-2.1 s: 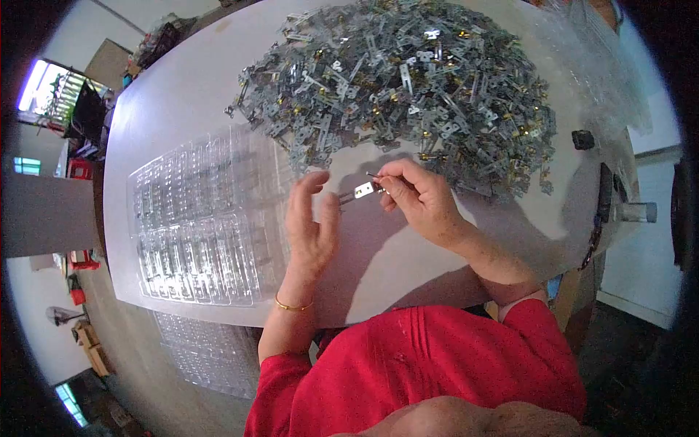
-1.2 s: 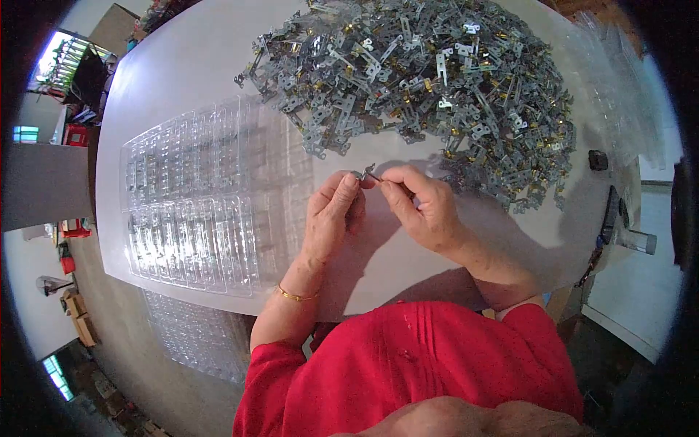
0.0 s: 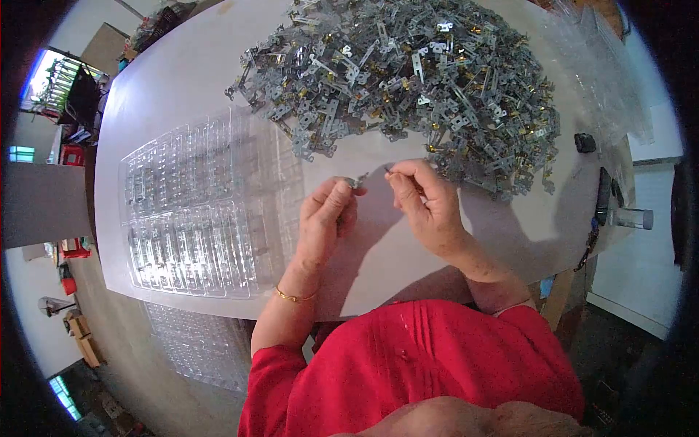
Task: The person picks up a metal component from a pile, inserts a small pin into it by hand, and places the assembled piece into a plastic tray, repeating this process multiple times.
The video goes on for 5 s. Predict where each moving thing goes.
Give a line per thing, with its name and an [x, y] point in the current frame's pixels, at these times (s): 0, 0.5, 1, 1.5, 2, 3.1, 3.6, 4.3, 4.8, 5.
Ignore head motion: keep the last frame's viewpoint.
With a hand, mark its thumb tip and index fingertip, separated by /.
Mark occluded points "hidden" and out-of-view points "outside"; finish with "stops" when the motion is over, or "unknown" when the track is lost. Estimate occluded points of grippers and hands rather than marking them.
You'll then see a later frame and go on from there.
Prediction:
silver slotted metal hinge bracket: [355, 182] [356, 186] [371, 194] [382, 208] [365, 212] [358, 193] [361, 195] [359, 192] stops
small thin metal pin: [388, 169] [371, 182] [374, 183] [387, 180] [372, 211] [374, 195] [380, 197] [392, 178] [376, 188] [377, 189]
left hand: [343, 182]/[360, 193] [344, 183]/[362, 194] [363, 198]/[363, 200] [378, 211]/[376, 205] [359, 196]/[373, 212] [356, 195]/[368, 187] [366, 200]/[362, 186] [359, 198]/[368, 191] [354, 193]/[366, 189] [357, 199]/[364, 190]
right hand: [395, 179]/[393, 178] [382, 191]/[384, 186] [388, 190]/[383, 189] [390, 190]/[390, 184] [381, 219]/[383, 208] [383, 205]/[381, 197] [385, 205]/[386, 191] [396, 190]/[394, 182] [385, 197]/[384, 189] [387, 196]/[386, 189]

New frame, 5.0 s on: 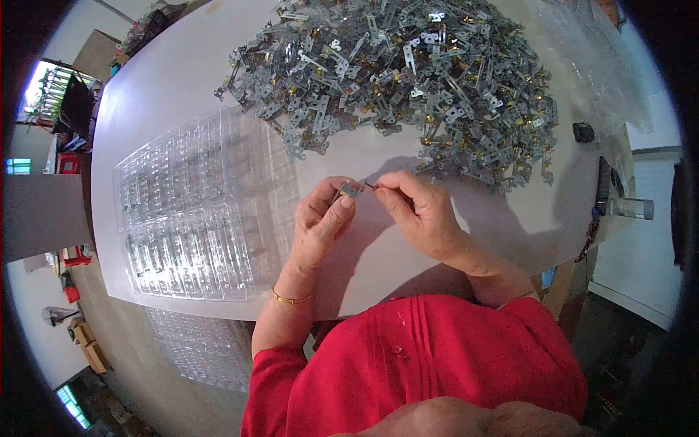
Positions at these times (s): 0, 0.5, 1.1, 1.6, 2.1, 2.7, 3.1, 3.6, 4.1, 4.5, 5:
silver slotted metal hinge bracket: [348, 191] [355, 200] [371, 213] [366, 202] [365, 182] [362, 180] [365, 182] [365, 183] [369, 194] [356, 168] [193, 272]
small thin metal pin: [370, 186] [368, 191] [372, 194] [374, 185] [389, 173] [369, 194] [372, 194] [381, 178] [393, 161] [401, 162] [315, 295]
left hand: [350, 197]/[357, 187] [358, 210]/[358, 196] [376, 221]/[370, 203] [368, 212]/[360, 187] [368, 209]/[356, 165] [366, 206]/[352, 163] [368, 212]/[358, 165] [366, 208]/[362, 182] [367, 211]/[355, 197] [348, 196]/[336, 188] [194, 272]/[183, 271]
right hand: [381, 193]/[380, 185] [381, 197]/[378, 191] [379, 196]/[378, 186] [380, 194]/[378, 186] [395, 183]/[395, 171] [382, 201]/[382, 191] [386, 199]/[385, 192] [390, 183]/[386, 177] [399, 172]/[392, 169] [407, 169]/[400, 159] [324, 298]/[319, 293]

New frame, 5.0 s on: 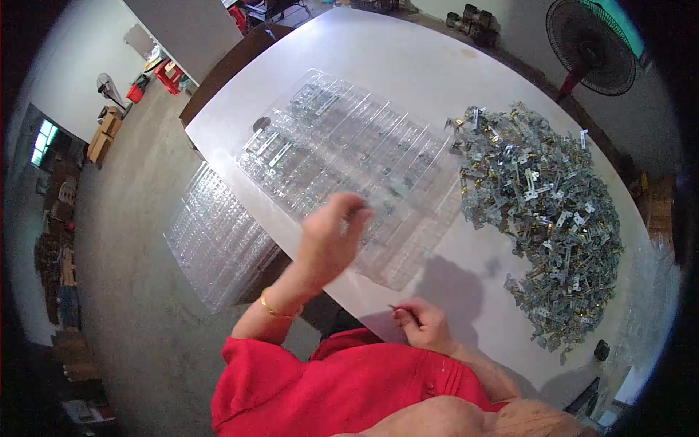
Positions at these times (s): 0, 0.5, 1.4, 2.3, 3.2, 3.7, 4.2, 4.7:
silver slotted metal hinge bracket: [366, 212] [281, 156] [284, 153] hidden hidden hidden hidden hidden
small thin metal pin: [394, 307] [379, 305] [380, 306] hidden [382, 313] [384, 316] [371, 314] [369, 313]
left hand: [366, 212]/[358, 203] [286, 163]/[279, 162] [293, 167]/[286, 166] [445, 246]/[448, 239] [468, 233]/[464, 233] [483, 235]/[476, 230] [466, 127]/[457, 118] [467, 127]/[460, 128]
right hand: [399, 314]/[398, 307] [388, 312]/[388, 305] [387, 312]/[389, 306] [389, 325]/[388, 316] [388, 324]/[392, 316] [393, 328]/[392, 319] [381, 320]/[380, 315] [377, 319]/[375, 314]

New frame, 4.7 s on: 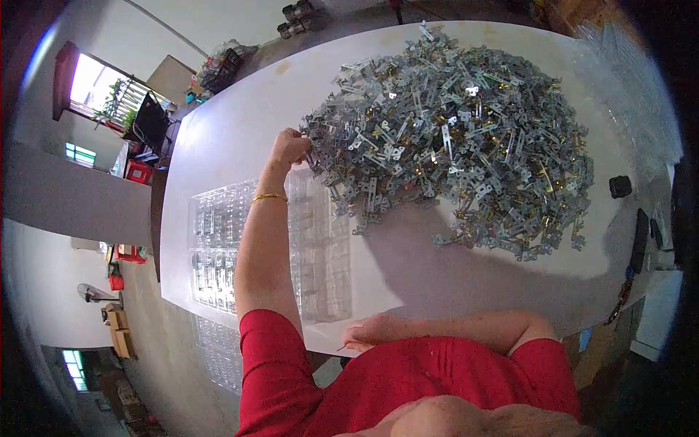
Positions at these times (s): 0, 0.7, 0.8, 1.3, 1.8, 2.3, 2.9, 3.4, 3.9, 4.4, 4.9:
metal hinge bracket with brass fitting: [305, 135] [285, 130] [279, 127] [344, 185] [398, 241] [397, 250] [398, 240] [391, 242] [401, 247] [418, 257] [396, 240]
small thin metal pin: [342, 347] [341, 348] [342, 348] [359, 351] [416, 238] [404, 243] [408, 240] [409, 244] [410, 243] [420, 241] [413, 240]
left hand: [308, 142]/[305, 147] [291, 138]/[290, 144] [289, 134]/[288, 140] [359, 180]/[355, 182] [402, 248]/[391, 243] [397, 247]/[401, 246] [394, 242]/[395, 241] [389, 246]/[385, 240] [396, 251]/[396, 244] [413, 262]/[412, 256] [389, 242]/[392, 246]
right hand: [351, 348]/[350, 344] [350, 349]/[349, 344] [350, 348]/[349, 343] [368, 349]/[365, 345] [424, 248]/[422, 242] [411, 247]/[411, 240] [415, 249]/[416, 242] [418, 253]/[420, 245] [418, 252]/[421, 240] [424, 247]/[425, 239] [420, 249]/[423, 245]

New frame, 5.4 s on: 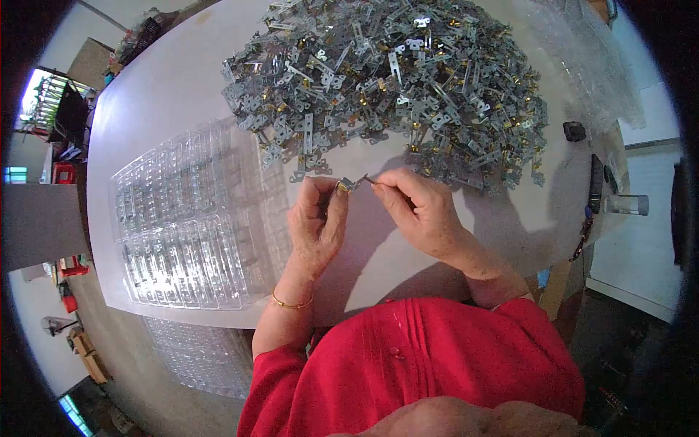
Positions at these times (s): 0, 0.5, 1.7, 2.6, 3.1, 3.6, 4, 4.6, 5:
metal hinge bracket with brass fitting: [346, 185] [347, 184] [369, 202] [351, 196] [330, 185] [352, 194] [352, 190] [363, 196] [346, 189]
small thin metal pin: [369, 180] [370, 180] [371, 181] [386, 174] [382, 168] [368, 192] [368, 192] [386, 178] [368, 180]
left hand: [337, 189]/[336, 190] [342, 188]/[341, 190] [358, 206]/[356, 199] [323, 187]/[352, 172] [322, 182]/[340, 171] [345, 188]/[359, 192] [351, 190]/[353, 192] [362, 198]/[364, 199] [338, 186]/[350, 190]
right hand: [381, 191]/[383, 186] [382, 191]/[386, 187] [385, 186]/[378, 194] [389, 192]/[388, 181] [390, 176]/[386, 167] [375, 200]/[378, 197] [378, 197]/[383, 190] [388, 184]/[391, 177] [379, 190]/[379, 185]

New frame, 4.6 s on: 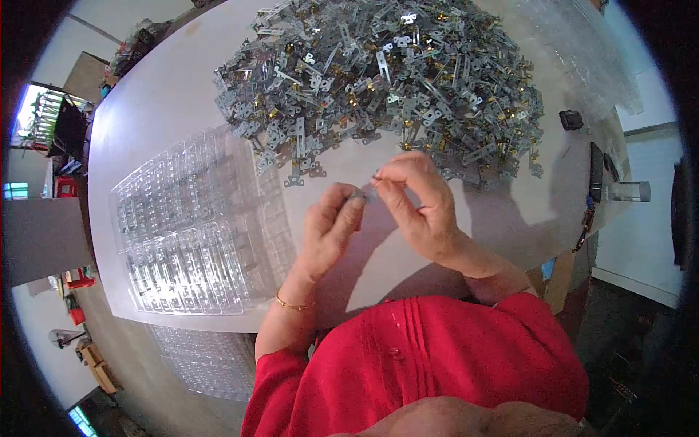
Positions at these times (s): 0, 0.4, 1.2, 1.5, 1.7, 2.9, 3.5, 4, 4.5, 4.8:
metal hinge bracket with brass fitting: [356, 197] [338, 191] [356, 202] [362, 217] [360, 205] [347, 176] [350, 189] [344, 196] [361, 191] [370, 198]
small thin metal pin: [376, 178] [359, 181] [359, 181] [362, 189] [372, 177] [357, 186] [361, 200] [361, 199] [377, 175] [379, 172]
left hand: [355, 199]/[358, 200] [329, 188]/[343, 192] [360, 208]/[352, 206] [372, 215]/[366, 208] [364, 208]/[356, 204] [359, 202]/[343, 163] [366, 207]/[354, 172] [364, 208]/[353, 173] [357, 222]/[360, 197] [360, 229]/[365, 208]
right hand: [378, 184]/[381, 177] [370, 190]/[371, 185] [375, 190]/[364, 184] [372, 192]/[370, 181] [374, 188]/[374, 176] [374, 194]/[369, 182] [373, 200]/[370, 195] [372, 202]/[368, 198] [392, 178]/[382, 173] [394, 174]/[383, 170]

